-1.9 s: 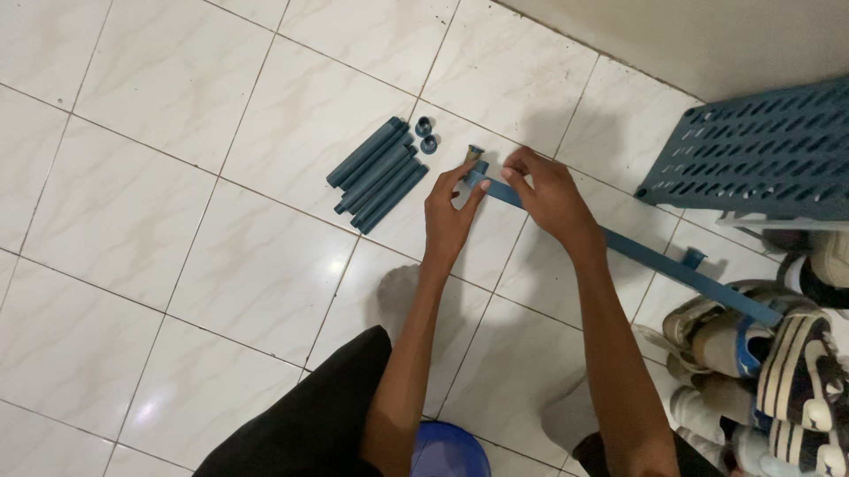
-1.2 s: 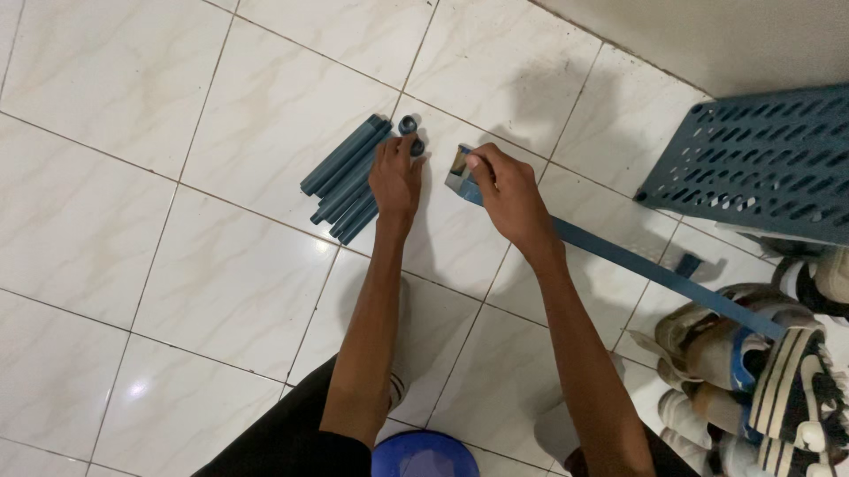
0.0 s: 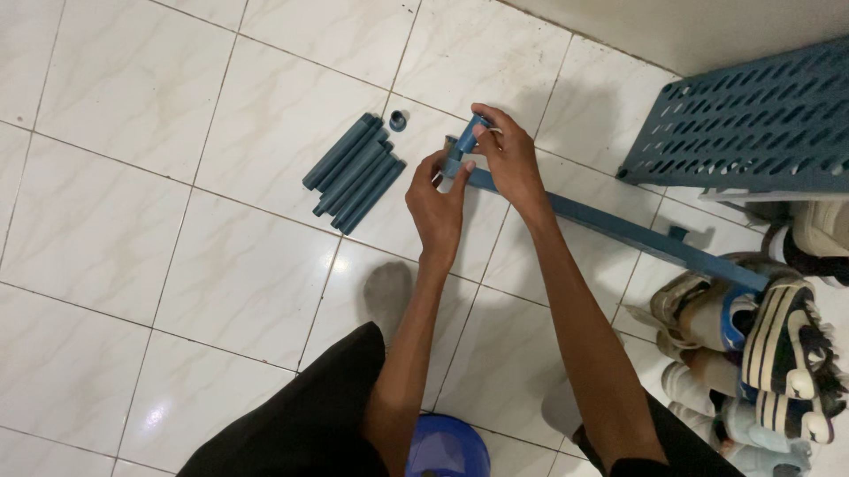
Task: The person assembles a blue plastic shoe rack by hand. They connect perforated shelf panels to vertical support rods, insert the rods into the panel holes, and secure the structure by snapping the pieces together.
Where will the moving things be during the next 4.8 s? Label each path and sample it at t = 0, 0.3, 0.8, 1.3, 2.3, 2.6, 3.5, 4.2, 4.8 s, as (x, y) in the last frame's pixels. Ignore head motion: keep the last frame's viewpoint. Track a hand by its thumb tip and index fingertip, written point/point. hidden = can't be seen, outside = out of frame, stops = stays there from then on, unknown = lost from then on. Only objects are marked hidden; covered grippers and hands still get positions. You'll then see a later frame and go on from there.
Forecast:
short blue flared plastic foot: (471, 134) (471, 141) (468, 142) (465, 143) (460, 153) (461, 149) (465, 157) (463, 156) (454, 155)
left hand: (470, 164)/(447, 151) (474, 172)/(451, 153) (476, 171)/(450, 156) (471, 172)/(450, 156) (474, 189)/(449, 180) (476, 186)/(450, 179) (479, 189)/(458, 170) (471, 188)/(452, 171) (405, 153)/(402, 123)
right hand: (479, 130)/(475, 111) (475, 131)/(471, 115) (464, 142)/(461, 126) (456, 144)/(462, 133) (450, 147)/(452, 148) (453, 145)/(457, 140) (460, 153)/(456, 138) (457, 153)/(464, 144) (479, 141)/(483, 140)

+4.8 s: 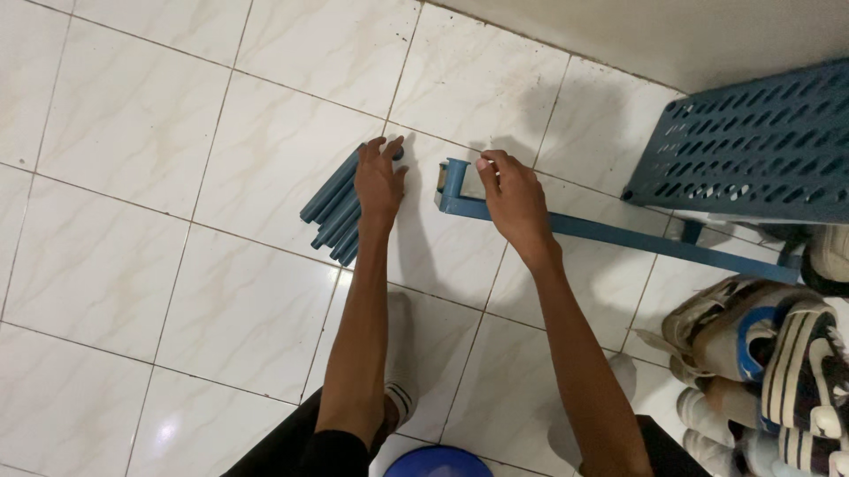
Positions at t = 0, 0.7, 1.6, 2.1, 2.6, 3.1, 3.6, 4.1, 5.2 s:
blue perforated shelf panel: (613, 237) (619, 237) (597, 258) (562, 262) (554, 256) (569, 223) (583, 227) stops
short blue flared plastic foot: (454, 178) (454, 172) (466, 199) (448, 185) (434, 184) (503, 106) (528, 106) stops
short blue flared plastic foot: (397, 151) (451, 111) (678, 264) (800, 346) (778, 331) (745, 339) (738, 341) (734, 339) (741, 347)
left hand: (402, 168)/(398, 138) (442, 121)/(430, 104) (679, 300)/(713, 279) (605, 280)/(646, 273) (665, 330)/(699, 311) (671, 344)/(686, 337) (702, 367)/(692, 337) (701, 372)/(698, 341) (699, 371)/(706, 341)
right hand: (479, 162)/(484, 158) (503, 149)/(504, 134) (799, 288)/(779, 266) (794, 325)/(788, 304) (756, 307)/(757, 292) (726, 313)/(725, 300) (715, 320)/(715, 304) (713, 322)/(706, 302) (718, 329)/(711, 304)

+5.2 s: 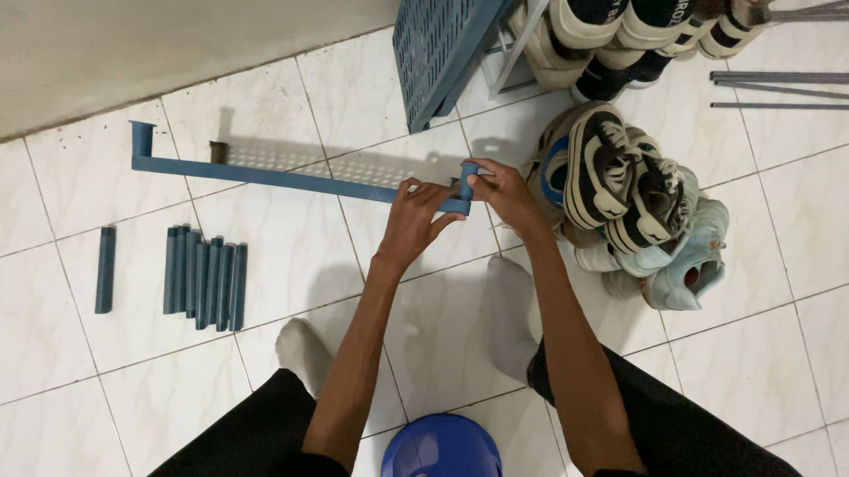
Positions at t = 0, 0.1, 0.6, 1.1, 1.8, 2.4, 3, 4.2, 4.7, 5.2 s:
blue perforated shelf panel: (300, 182) (300, 181) (300, 185) (301, 178) (302, 181) (318, 176) (339, 168) (333, 170) (335, 168) (332, 174)
left hand: (464, 218)/(454, 193) (463, 219)/(454, 193) (461, 220)/(454, 190) (463, 217)/(453, 186) (461, 216)/(452, 194) (392, 211)/(394, 185) (369, 250)/(372, 210) (394, 244)/(385, 206) (352, 230)/(339, 204) (178, 261)/(163, 253)
right hand: (468, 177)/(464, 163) (463, 179)/(464, 163) (463, 180)/(453, 165) (460, 182)/(472, 172) (464, 180)/(465, 163) (445, 203)/(435, 179) (451, 184)/(443, 167) (419, 182)/(418, 154) (364, 193)/(364, 166) (249, 226)/(243, 205)

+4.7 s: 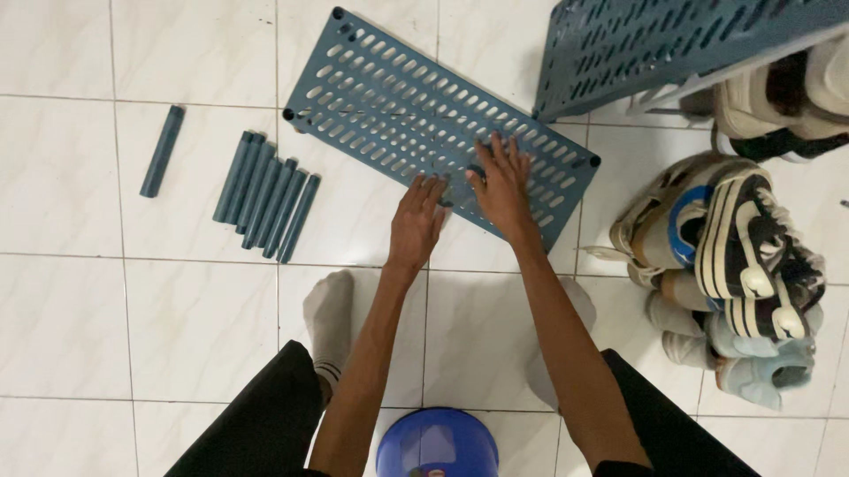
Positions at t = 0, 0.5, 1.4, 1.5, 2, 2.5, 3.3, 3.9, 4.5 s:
blue perforated shelf panel: (438, 130) (440, 140) (440, 157) (440, 157) (440, 157) (440, 157) (440, 157) (436, 151) (420, 161)
blue plastic support rod: (162, 151) (162, 151) (162, 169) (168, 170) (204, 174) (292, 97) (572, 203) (635, 185) (621, 192)
left hand: (444, 211)/(443, 180) (249, 181)/(236, 167) (154, 215)/(140, 194) (160, 218)/(143, 194) (199, 222)/(182, 196) (267, 156)/(254, 125) (570, 217)/(586, 187) (579, 212)/(598, 175) (569, 241)/(572, 191)
right hand: (467, 173)/(478, 143) (339, 171)/(339, 144) (234, 192)/(224, 169) (234, 196)/(224, 173) (229, 205)/(220, 183) (288, 154)/(267, 119) (592, 211)/(605, 188) (625, 190)/(636, 181) (609, 197)/(617, 193)

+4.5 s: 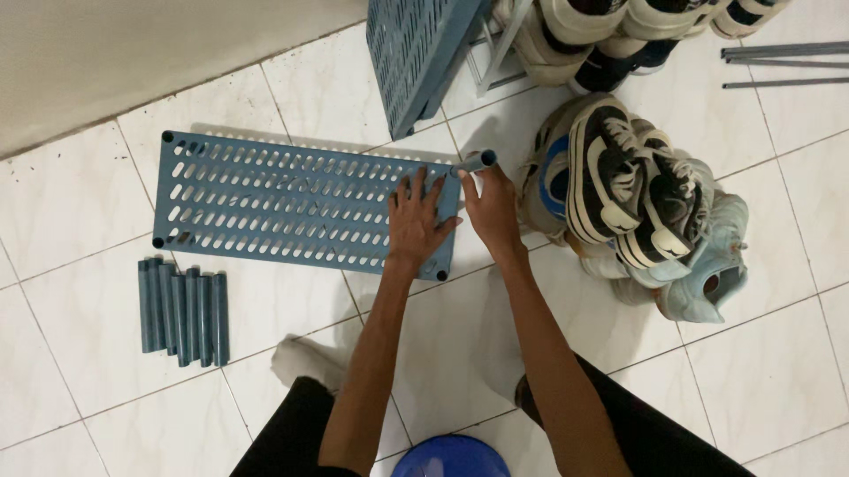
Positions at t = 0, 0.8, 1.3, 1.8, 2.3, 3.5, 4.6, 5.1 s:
blue perforated shelf panel: (308, 205) (300, 221) (297, 220) (295, 215) (298, 217) (305, 207) (327, 204) (327, 204)
blue plastic support rod: (475, 162) (442, 190) (442, 184) (440, 184) (442, 180) (443, 160) stops
blue plastic support rod: (220, 319) (220, 319) (220, 319) (220, 319) (220, 319) (220, 319) (211, 310) (182, 325)
left hand: (459, 221)/(439, 177) (450, 237)/(435, 195) (451, 235)/(434, 193) (449, 235)/(434, 192) (450, 233)/(434, 192) (416, 214)/(408, 185) (220, 313)/(203, 304) (194, 335)/(177, 329)
right hand: (461, 172)/(469, 165) (432, 195)/(429, 173) (435, 190)/(437, 180) (431, 186)/(436, 179) (436, 193)/(437, 179) (436, 197)/(440, 199) (222, 286)/(234, 280) (195, 314)/(201, 306)

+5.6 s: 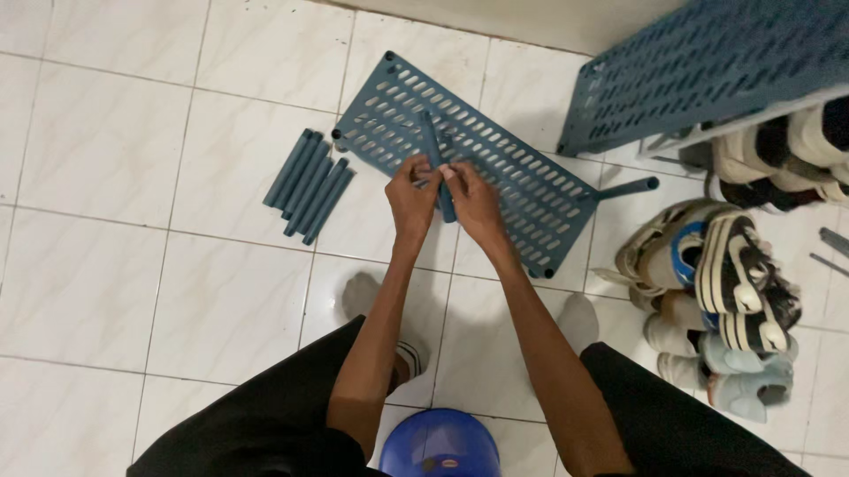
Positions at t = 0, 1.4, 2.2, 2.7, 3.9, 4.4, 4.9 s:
blue perforated shelf panel: (467, 162) (451, 144) (449, 134) stops
blue plastic support rod: (436, 166) (655, 245) (624, 235) (617, 235) (610, 225) stops
left hand: (439, 169)/(428, 160) (540, 260)/(560, 233) (550, 240)/(566, 214) (552, 238)/(567, 220) (565, 235)/(569, 217) stops
right hand: (447, 174)/(449, 173) (638, 233)/(650, 232) (612, 229)/(621, 227) (602, 231)/(613, 226) (592, 228)/(606, 220) stops

